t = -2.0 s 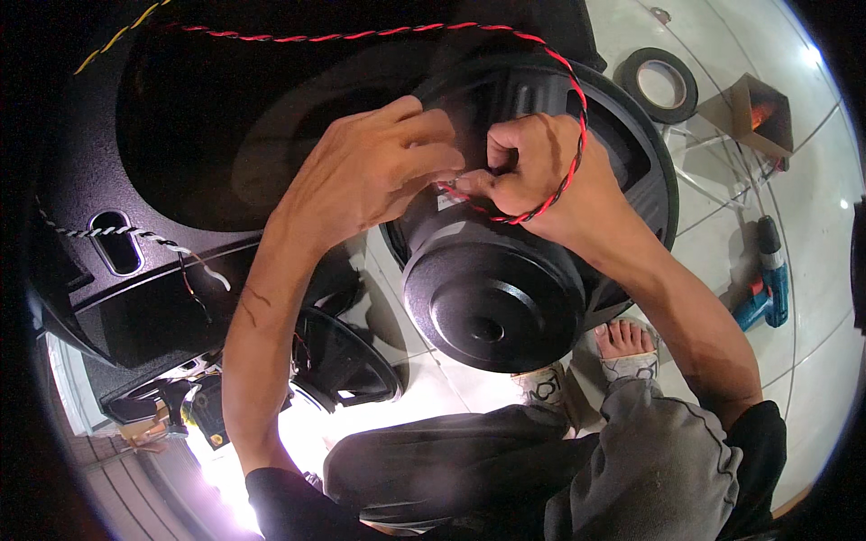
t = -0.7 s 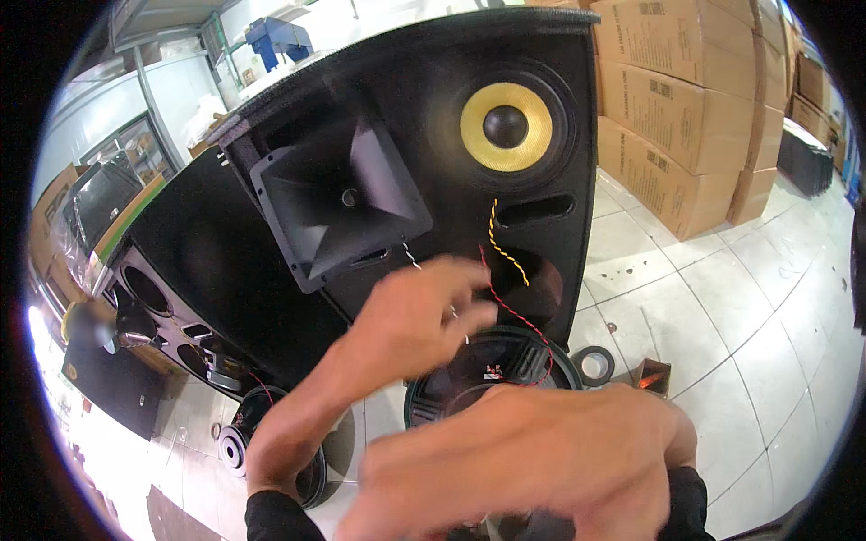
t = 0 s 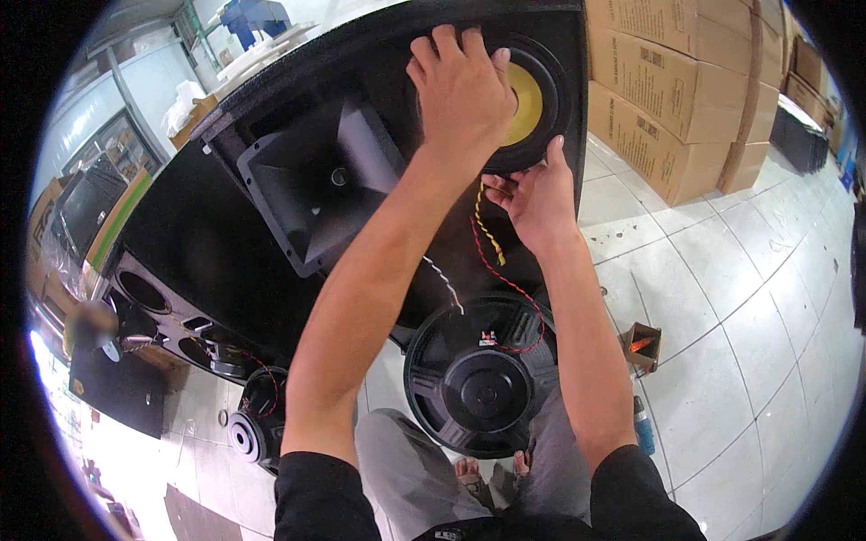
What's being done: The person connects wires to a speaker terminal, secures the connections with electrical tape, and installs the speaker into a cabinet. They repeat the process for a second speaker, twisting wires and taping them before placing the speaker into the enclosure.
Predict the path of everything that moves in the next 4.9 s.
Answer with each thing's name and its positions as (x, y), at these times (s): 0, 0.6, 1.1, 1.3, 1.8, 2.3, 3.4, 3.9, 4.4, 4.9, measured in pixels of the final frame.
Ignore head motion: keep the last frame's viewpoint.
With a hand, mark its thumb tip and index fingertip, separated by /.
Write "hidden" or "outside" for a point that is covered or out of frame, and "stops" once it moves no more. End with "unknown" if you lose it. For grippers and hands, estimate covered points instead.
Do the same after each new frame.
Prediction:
small yellow-cone speaker with silver magnet: (509, 105) (548, 159) (539, 339) (531, 324) (605, 279) (608, 349) (575, 369) (574, 384) (567, 387) (562, 387)
yellow and black twisted wire: (483, 229) (483, 229) (483, 229) (483, 229) (483, 229) (483, 229) (473, 213) (500, 239) (498, 243) (492, 230)
left hand: (501, 58)/(474, 34) (487, 232)/(463, 219) (508, 437)/(485, 415) (501, 404)/(453, 332) (605, 313)/(562, 263) (601, 401)/(606, 318) (511, 254)/(511, 255) (534, 291)/(538, 289) (538, 289)/(540, 287) (513, 286)/(529, 284)
right hand: (559, 142)/(512, 152) (656, 180)/(575, 153) (633, 293)/(577, 280) (613, 305)/(564, 285) (648, 310)/(659, 265) (635, 415)/(655, 336) (571, 403)/(584, 345) (570, 427)/(576, 373) (564, 444)/(576, 371) (514, 239)/(505, 250)

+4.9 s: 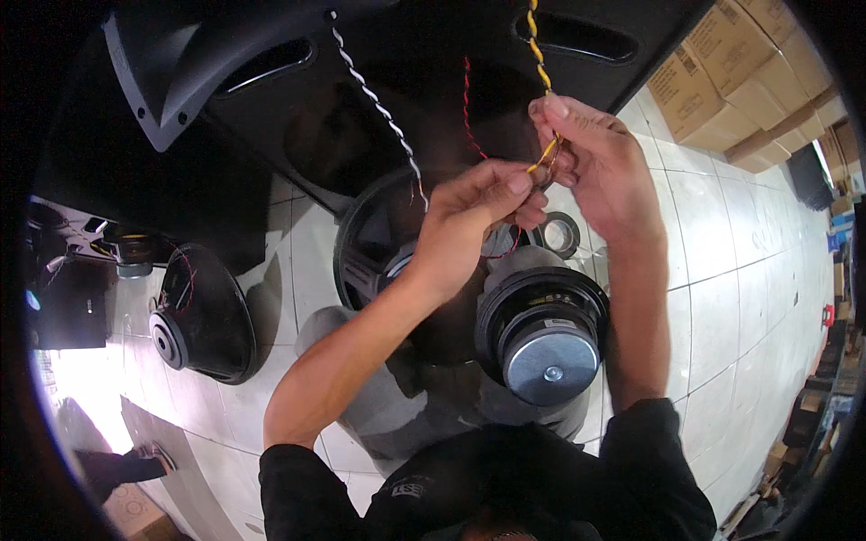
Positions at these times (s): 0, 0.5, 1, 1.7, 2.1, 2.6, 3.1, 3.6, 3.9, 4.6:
yellow and black twisted wire: (543, 78) (548, 84) (566, 87) (569, 90) (565, 77) (557, 75) (559, 65) (548, 59) (551, 50) (603, 46)
left hand: (523, 181)/(541, 182) (511, 209)/(497, 176) (484, 180)/(480, 176) (482, 181)/(477, 184) (511, 236)/(520, 247) (470, 197)/(462, 183) (264, 256)/(263, 245) (480, 198)/(470, 202) (464, 198)/(458, 197) (454, 159)/(454, 151)
right hand: (547, 108)/(521, 120) (541, 123)/(517, 131) (540, 148)/(517, 155) (546, 158)/(526, 166) (543, 124)/(529, 137) (525, 152)/(508, 169) (542, 143)/(524, 142) (518, 162)/(517, 139) (504, 191)/(518, 163) (526, 174)/(538, 172)

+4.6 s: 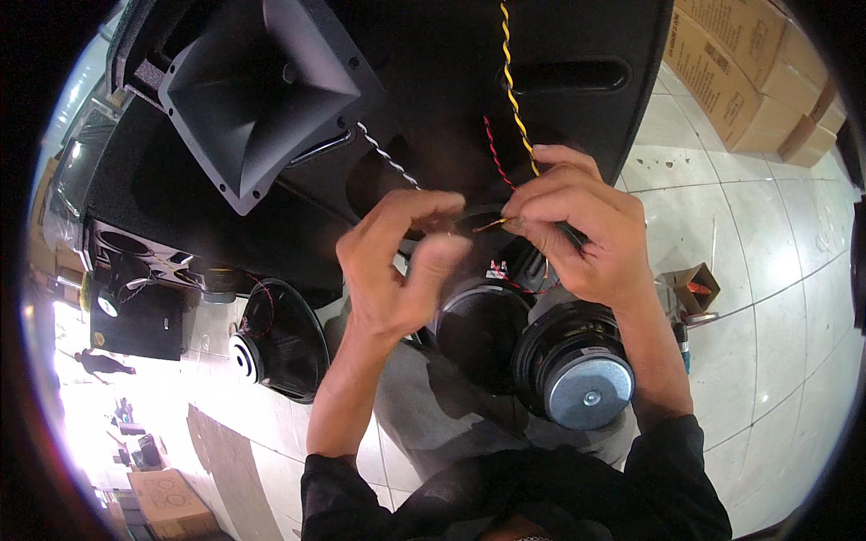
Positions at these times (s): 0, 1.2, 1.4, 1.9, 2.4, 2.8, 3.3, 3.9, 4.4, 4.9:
left hand: (450, 218)/(458, 209) (479, 237)/(470, 229) (478, 229)/(481, 219) (473, 222)/(477, 233) (457, 203)/(463, 205) (478, 230)/(480, 219) (531, 232)/(547, 244) (524, 232)/(522, 236) (477, 241)/(490, 244) (489, 238)/(482, 230)
right hand: (517, 221)/(521, 220) (526, 221)/(524, 229) (523, 222)/(526, 225) (531, 223)/(534, 235) (535, 218)/(538, 225) (536, 230)/(533, 234) (528, 201)/(534, 204) (537, 204)/(536, 190) (518, 230)/(508, 212) (519, 221)/(517, 201)

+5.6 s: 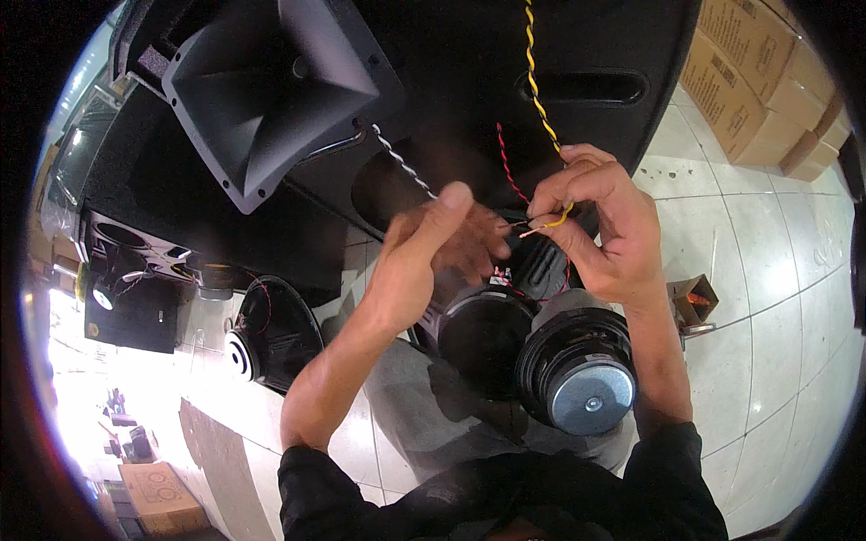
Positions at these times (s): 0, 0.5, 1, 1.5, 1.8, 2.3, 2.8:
left hand: (463, 199)/(490, 224) (498, 242)/(507, 234) (467, 194)/(507, 238) (496, 240)/(508, 236) (486, 209)/(510, 237) (491, 240)/(509, 212) (506, 227)/(504, 227)
right hand: (543, 218)/(560, 205) (540, 225)/(559, 203) (553, 219)/(587, 213) (544, 227)/(578, 213) (557, 223)/(589, 222) (551, 218)/(584, 213) (549, 223)/(576, 219)

